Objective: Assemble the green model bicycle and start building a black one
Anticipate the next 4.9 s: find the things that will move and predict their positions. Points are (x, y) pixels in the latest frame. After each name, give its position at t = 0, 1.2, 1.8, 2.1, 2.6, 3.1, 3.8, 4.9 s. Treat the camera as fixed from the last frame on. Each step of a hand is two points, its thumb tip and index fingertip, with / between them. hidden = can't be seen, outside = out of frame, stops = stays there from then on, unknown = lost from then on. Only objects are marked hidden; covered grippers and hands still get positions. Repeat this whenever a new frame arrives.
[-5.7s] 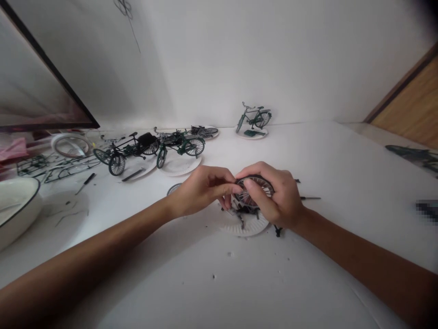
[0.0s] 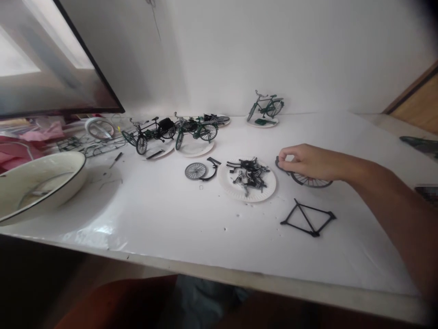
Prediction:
spoked model wheel with black tire: hidden (270, 188) (267, 176) (261, 176) (265, 169) (256, 167) (255, 170) (254, 172)
short black tire segment: hidden (249, 160) (255, 151) (249, 144) (248, 166) (242, 166) (232, 177) (236, 180)

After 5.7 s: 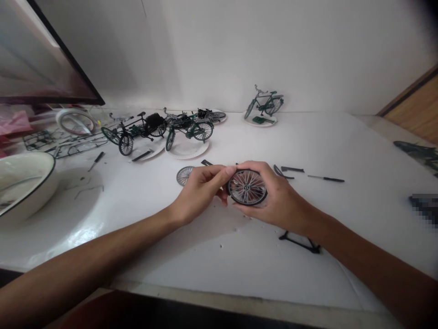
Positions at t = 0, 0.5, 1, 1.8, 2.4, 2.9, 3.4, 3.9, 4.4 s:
spoked model wheel with black tire: (247, 187) (251, 180) (255, 181) (257, 182) (256, 175) (252, 173) (251, 174) (253, 174) (171, 178)
left hand: (239, 170)/(237, 186) (235, 169)/(237, 189) (238, 174)/(230, 196) (244, 182)/(240, 197) (242, 177)/(231, 193) (241, 175)/(229, 193) (239, 176)/(229, 194) (238, 173)/(230, 190) (177, 171)/(156, 175)
right hand: (236, 205)/(237, 169) (237, 198)/(243, 159) (237, 201)/(245, 162) (237, 197)/(249, 163) (238, 197)/(251, 153) (239, 194)/(246, 147) (240, 195)/(242, 152) (241, 197)/(246, 154) (287, 150)/(293, 160)

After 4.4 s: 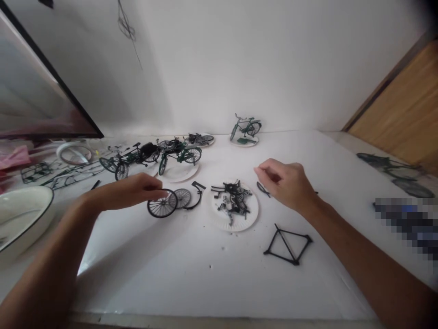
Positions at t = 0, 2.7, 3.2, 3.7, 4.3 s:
gray spoked model wheel: (181, 198) (179, 198) (181, 187) (208, 215) (211, 220)
left hand: (169, 195)/(149, 200) (180, 207)/(190, 190) (185, 191)/(188, 185) (213, 220)/(211, 218) (213, 225)/(213, 223)
right hand: (260, 171)/(267, 179) (263, 192)/(272, 193) (269, 185)/(261, 173) (227, 206)/(223, 206) (223, 217)/(224, 222)

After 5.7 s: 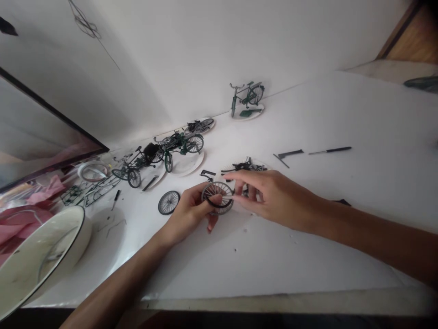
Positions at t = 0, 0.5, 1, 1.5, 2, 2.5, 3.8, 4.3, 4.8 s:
gray spoked model wheel: (218, 197) (219, 202) (223, 205) (223, 204) (222, 205) (214, 196) (206, 189) (203, 188) (204, 186)
curved black tire segment: (216, 204) (225, 207) (223, 187) (225, 188) (225, 188) (217, 180) (209, 174) (207, 173) (207, 169)
left hand: (225, 197)/(223, 201) (228, 208)/(223, 207) (228, 207)/(221, 208) (226, 208)/(219, 183) (223, 205)/(215, 190) (216, 195)/(205, 184) (210, 188)/(203, 174) (207, 187)/(201, 174) (207, 185)/(200, 169)
right hand: (236, 197)/(223, 180) (230, 214)/(220, 206) (233, 191)/(227, 186) (234, 194)/(224, 190) (234, 211)/(220, 187) (236, 202)/(220, 181) (248, 176)/(244, 178) (254, 171)/(246, 171) unknown

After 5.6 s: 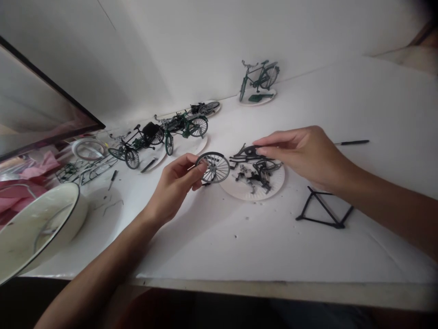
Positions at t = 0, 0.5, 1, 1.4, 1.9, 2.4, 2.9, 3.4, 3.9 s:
gray spoked model wheel: (213, 168) (229, 177) (233, 181) (234, 181) (234, 182) (233, 185) (232, 186) (223, 172) (211, 164)
left hand: (208, 166)/(203, 168) (230, 184)/(217, 185) (230, 187)/(225, 193) (231, 189)/(226, 193) (231, 188)/(224, 196) (231, 189)/(224, 197) (230, 189)/(225, 197) (222, 178)/(221, 185) (209, 169)/(207, 176)
right hand: (259, 149)/(254, 143) (249, 160)/(249, 157) (245, 168)/(248, 168) (243, 174)/(248, 169) (240, 175)/(228, 160) (240, 204)/(224, 160) (240, 203)/(226, 160) (239, 186)/(229, 153) (273, 142)/(263, 139)

